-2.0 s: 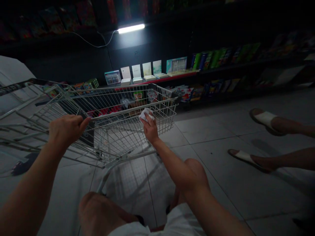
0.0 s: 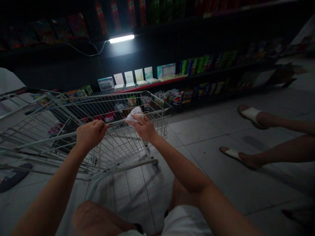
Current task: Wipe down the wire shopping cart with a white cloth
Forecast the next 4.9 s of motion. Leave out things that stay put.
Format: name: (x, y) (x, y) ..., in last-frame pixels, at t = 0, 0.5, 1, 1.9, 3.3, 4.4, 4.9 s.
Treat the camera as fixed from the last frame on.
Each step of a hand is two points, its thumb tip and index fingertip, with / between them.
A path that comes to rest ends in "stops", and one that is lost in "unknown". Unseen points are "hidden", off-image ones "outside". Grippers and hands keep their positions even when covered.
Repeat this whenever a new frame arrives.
wire shopping cart: (94, 134) (96, 131) (97, 131) (95, 133) (81, 140) (73, 141) (73, 141)
white cloth: (134, 116) (170, 119) (161, 133) (145, 156) (155, 164) (143, 129) (139, 122)
left hand: (107, 125)/(103, 128) (111, 125)/(102, 129) (143, 121)/(137, 122) (137, 125)/(128, 126) (121, 133)/(110, 136) (121, 139)/(112, 141) (145, 140)/(135, 131)
right hand: (136, 124)/(127, 121) (171, 125)/(170, 115) (159, 145)/(154, 138) (146, 161)/(139, 159) (154, 164)/(148, 160) (149, 135)/(140, 133) (145, 124)/(135, 126)

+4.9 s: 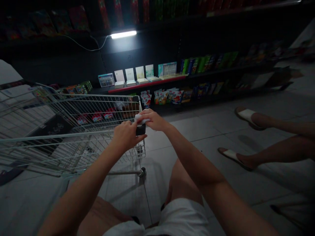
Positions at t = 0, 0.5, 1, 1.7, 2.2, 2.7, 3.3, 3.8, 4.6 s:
wire shopping cart: (76, 134) (78, 138) (84, 139) (96, 128) (99, 123) (99, 124) (97, 126) stops
white cloth: (140, 119) (142, 113) (143, 125) (131, 154) (117, 162) (121, 157) (128, 153) (130, 144) (132, 146)
left hand: (145, 135)/(136, 127) (143, 148)/(133, 152) (133, 164)/(126, 166) (118, 154)/(105, 161) (122, 133)/(116, 136) (115, 134)/(109, 138) (112, 136)/(106, 141) (112, 137)/(106, 141) (113, 138)/(106, 142)
right hand: (146, 121)/(136, 123) (146, 117)/(138, 118) (144, 134)/(138, 127) (129, 164)/(122, 158) (115, 170)/(107, 172) (119, 162)/(112, 162) (128, 157)/(122, 156) (130, 147)/(123, 145) (132, 150)/(126, 147)

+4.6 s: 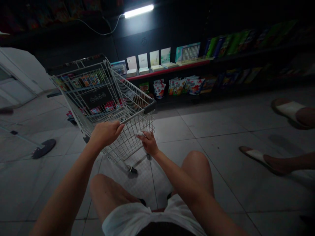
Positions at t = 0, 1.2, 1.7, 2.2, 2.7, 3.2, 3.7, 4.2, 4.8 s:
wire shopping cart: (107, 111) (110, 108) (110, 109) (110, 108) (107, 112) (106, 113) (106, 114) (103, 115) (108, 118)
white cloth: (142, 135) (154, 126) (155, 119) (155, 130) (155, 134) (161, 119) (147, 116) (151, 123) (139, 113)
left hand: (124, 125)/(117, 129) (144, 109)/(139, 113) (144, 111)/(138, 114) (143, 112)/(137, 115) (140, 119)/(134, 122) (139, 122)/(133, 125) (146, 125)/(133, 127) (136, 142)/(122, 140) (118, 151)/(108, 151)
right hand: (142, 139)/(136, 136) (152, 130)/(150, 122) (156, 122)/(151, 117) (153, 135)/(152, 128) (157, 135)/(154, 131) (162, 124)/(160, 116) (148, 121)/(143, 116) (153, 131)/(145, 127) (143, 119)/(133, 118)

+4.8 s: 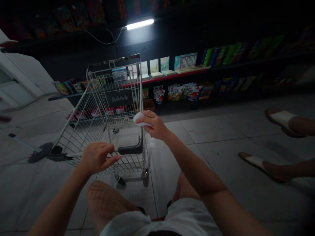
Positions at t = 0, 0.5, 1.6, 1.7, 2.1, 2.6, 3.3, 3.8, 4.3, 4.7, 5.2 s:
wire shopping cart: (111, 123) (123, 117) (141, 111) (141, 110) (142, 111) (141, 111) (138, 110) (137, 111) (135, 112) (134, 113) (129, 116)
white cloth: (140, 119) (143, 118) hidden hidden (140, 130) (140, 127) (137, 126) (135, 145) (129, 124) (117, 118) (136, 105)
left hand: (119, 155)/(110, 155) (135, 135)/(128, 138) (127, 134)/(122, 139) (127, 134)/(123, 139) (127, 134)/(122, 140) (119, 137)/(113, 142) (127, 118)/(124, 125) (123, 122)/(117, 127) (118, 123)/(113, 128) (111, 126)/(107, 132) (111, 123)/(106, 129)
right hand: (145, 125)/(135, 123) (143, 128)/(139, 117) unknown

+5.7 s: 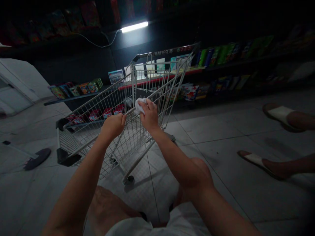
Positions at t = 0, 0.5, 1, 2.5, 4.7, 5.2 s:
white cloth: (141, 106) (140, 139) (141, 136) (146, 136) (163, 118) (157, 95)
left hand: (126, 115)/(123, 121) (127, 115)/(122, 120) (125, 117)/(120, 122) (116, 125)/(111, 130) unknown
right hand: (143, 112)/(137, 103) (141, 143)/(137, 136) (139, 140)/(134, 139) (147, 141)/(142, 137) (161, 123)/(161, 114) (155, 105)/(151, 94)

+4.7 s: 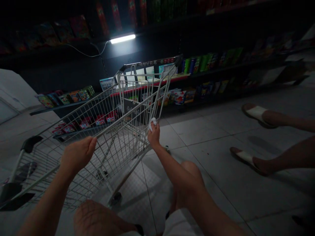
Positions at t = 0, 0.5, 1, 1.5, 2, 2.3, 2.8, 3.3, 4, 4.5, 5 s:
wire shopping cart: hidden (107, 131) (108, 130) (108, 130) (109, 129) (109, 129) (103, 133) (96, 135) (96, 137) (93, 140) (85, 140)
white cloth: (153, 123) (144, 103) (137, 130) (148, 124) (144, 146) (155, 108) (144, 135) (144, 122) (148, 114) (140, 149) (129, 104)
right hand: (151, 128)/(150, 120) (143, 111)/(138, 101) (133, 141)/(129, 141) (148, 134)/(145, 126) (146, 149)/(142, 144) (153, 118)/(152, 109) (147, 140)/(143, 134) (145, 130)/(139, 125) (150, 121)/(145, 114) (143, 151)/(137, 151) (132, 113)/(125, 106)

